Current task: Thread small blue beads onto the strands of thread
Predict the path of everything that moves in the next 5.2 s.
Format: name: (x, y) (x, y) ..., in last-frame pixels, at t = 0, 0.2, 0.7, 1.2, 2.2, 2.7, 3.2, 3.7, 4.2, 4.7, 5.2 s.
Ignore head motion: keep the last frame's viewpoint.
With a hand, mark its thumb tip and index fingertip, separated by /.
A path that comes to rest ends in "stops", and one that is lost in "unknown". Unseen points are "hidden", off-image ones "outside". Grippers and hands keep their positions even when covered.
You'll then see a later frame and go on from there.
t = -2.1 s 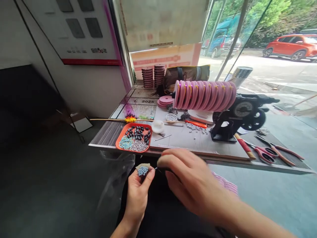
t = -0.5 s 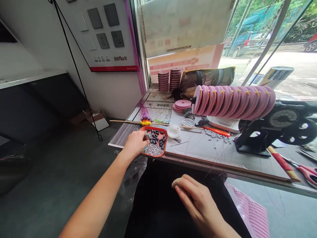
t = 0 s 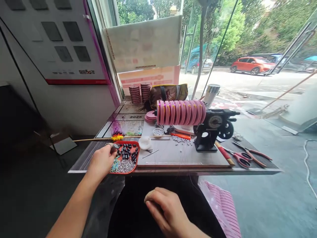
bundle of blue-beaded wire pins: (113, 149) (100, 162) (121, 197) (120, 195) (135, 206) (127, 197) (129, 196) (132, 197) (133, 194) (131, 195) (136, 201)
thin thread strand: hidden hidden (139, 204) (138, 205) hidden hidden (145, 197) (147, 192) (143, 201) (142, 200) (147, 194)
left hand: (114, 152)/(114, 155) (119, 163)/(116, 161) (140, 197)/(137, 191) (139, 197)/(136, 186) (147, 204)/(146, 194) (141, 195)/(137, 181) (141, 199)/(136, 189) (136, 194)/(139, 187) (141, 191)/(138, 204) (141, 191)/(141, 196) (146, 199)/(145, 200)
right hand: (147, 202)/(146, 208) (151, 206)/(149, 212) (150, 215)/(150, 228) (148, 215)/(149, 228) (149, 202)/(151, 209) (149, 206)/(152, 215) (155, 205)/(156, 213) (154, 204)/(155, 212) (152, 211)/(151, 219) (151, 211)/(151, 219) (155, 201)/(156, 210)

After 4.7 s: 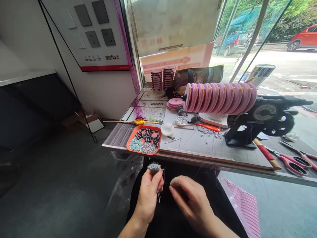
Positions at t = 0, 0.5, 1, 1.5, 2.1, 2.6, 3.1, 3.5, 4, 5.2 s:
bundle of blue-beaded wire pins: (154, 170) (158, 176) (153, 170) (145, 168) (149, 170) (155, 168) (158, 170) (152, 168) stops
thin thread strand: (164, 177) (169, 172) (167, 175) (164, 177) (165, 176) (170, 176) (171, 179) (167, 179) stops
left hand: (163, 169)/(162, 173) (168, 176)/(167, 177) (163, 172)/(166, 176) (144, 161)/(148, 159) (148, 165)/(153, 161) (163, 170)/(166, 170) (169, 175)/(166, 175) (165, 171)/(161, 172) (164, 170)/(161, 171) (155, 164)/(156, 166)
right hand: (173, 188)/(173, 194) (177, 180)/(178, 187) (172, 181)/(175, 193) (176, 185)/(171, 189) (170, 183)/(166, 188) (177, 177)/(172, 182) (179, 177)/(174, 178) (177, 184)/(171, 187) (176, 184)/(171, 187) (169, 183)/(172, 195)

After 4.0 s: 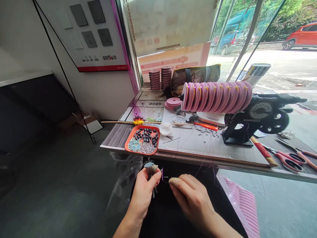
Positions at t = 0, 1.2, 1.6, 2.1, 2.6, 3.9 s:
bundle of blue-beaded wire pins: (150, 169) (149, 170) (140, 163) (153, 169) stops
thin thread strand: (165, 178) (164, 179) (167, 167) (162, 174) hidden hidden
left hand: (163, 170)/(160, 171) (153, 164)/(155, 166) (146, 160)/(143, 165) (161, 170)/(156, 178) (162, 171)/(158, 177) (164, 172)/(163, 172)
right hand: (175, 183)/(169, 187) (167, 183)/(171, 195) (175, 181)/(173, 188) (170, 184)/(168, 191) (169, 184)/(168, 194) (176, 177)/(173, 184)

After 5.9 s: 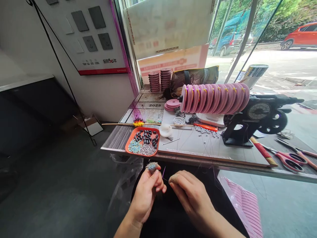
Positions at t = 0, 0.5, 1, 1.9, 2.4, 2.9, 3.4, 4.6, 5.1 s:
bundle of blue-beaded wire pins: (152, 167) (156, 171) (159, 174) (151, 173) (148, 170) (154, 181) (155, 167) hidden hidden
left hand: (161, 168)/(161, 169) (165, 172)/(163, 180) (167, 174)/(166, 178) (162, 170)/(164, 174) (160, 171)/(158, 170) (165, 185)/(159, 186) (178, 169)/(176, 176) unknown
right hand: (174, 183)/(171, 192) (172, 184)/(170, 194) (177, 176)/(175, 184) (170, 183)/(171, 191) (177, 179)/(178, 187) (199, 169)/(193, 174) (182, 178)/(182, 185) (221, 125)/(215, 128) (154, 191)/(158, 195)

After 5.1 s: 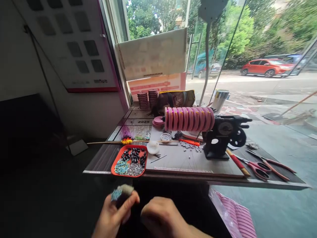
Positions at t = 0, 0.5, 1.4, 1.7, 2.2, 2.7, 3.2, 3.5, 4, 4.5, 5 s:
bundle of blue-beaded wire pins: hidden (136, 152) (137, 195) (137, 195) (137, 195) (135, 195) (135, 201) (138, 200) (132, 198) (142, 195) (142, 197)
small black and silver bead piece: hidden hidden (147, 195) (148, 196) (147, 196) (149, 197) (155, 196) (155, 197) hidden hidden hidden
right hand: (140, 222)/(145, 226) (151, 206)/(154, 217) (150, 210)/(152, 228) (151, 210)/(153, 228) (152, 209)/(155, 225) (151, 206)/(155, 221) (159, 196)/(156, 191) (159, 198)/(158, 189) (160, 207)/(156, 197) (161, 209)/(159, 218) (158, 219)/(158, 230)

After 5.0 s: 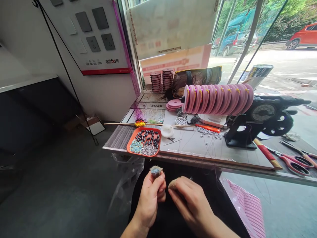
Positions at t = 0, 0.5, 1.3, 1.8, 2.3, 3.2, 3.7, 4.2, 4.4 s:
bundle of blue-beaded wire pins: (156, 172) (157, 172) (162, 178) (164, 177) (165, 178) (163, 174) (157, 174) (151, 177) (123, 161)
left hand: (166, 173)/(163, 179) (166, 172)/(160, 184) (168, 180)/(167, 185) (171, 178)/(170, 183) (170, 179)/(171, 184) (168, 173)/(168, 177) (166, 175)/(166, 175) (147, 164)/(147, 171) (131, 155)/(133, 161)
right hand: (172, 191)/(171, 200) (172, 190)/(172, 200) (176, 180)/(178, 190) (177, 180)/(181, 191) (177, 180)/(182, 191) (175, 176)/(181, 187) (173, 183)/(171, 174) (170, 192)/(176, 207) (172, 188)/(176, 201)

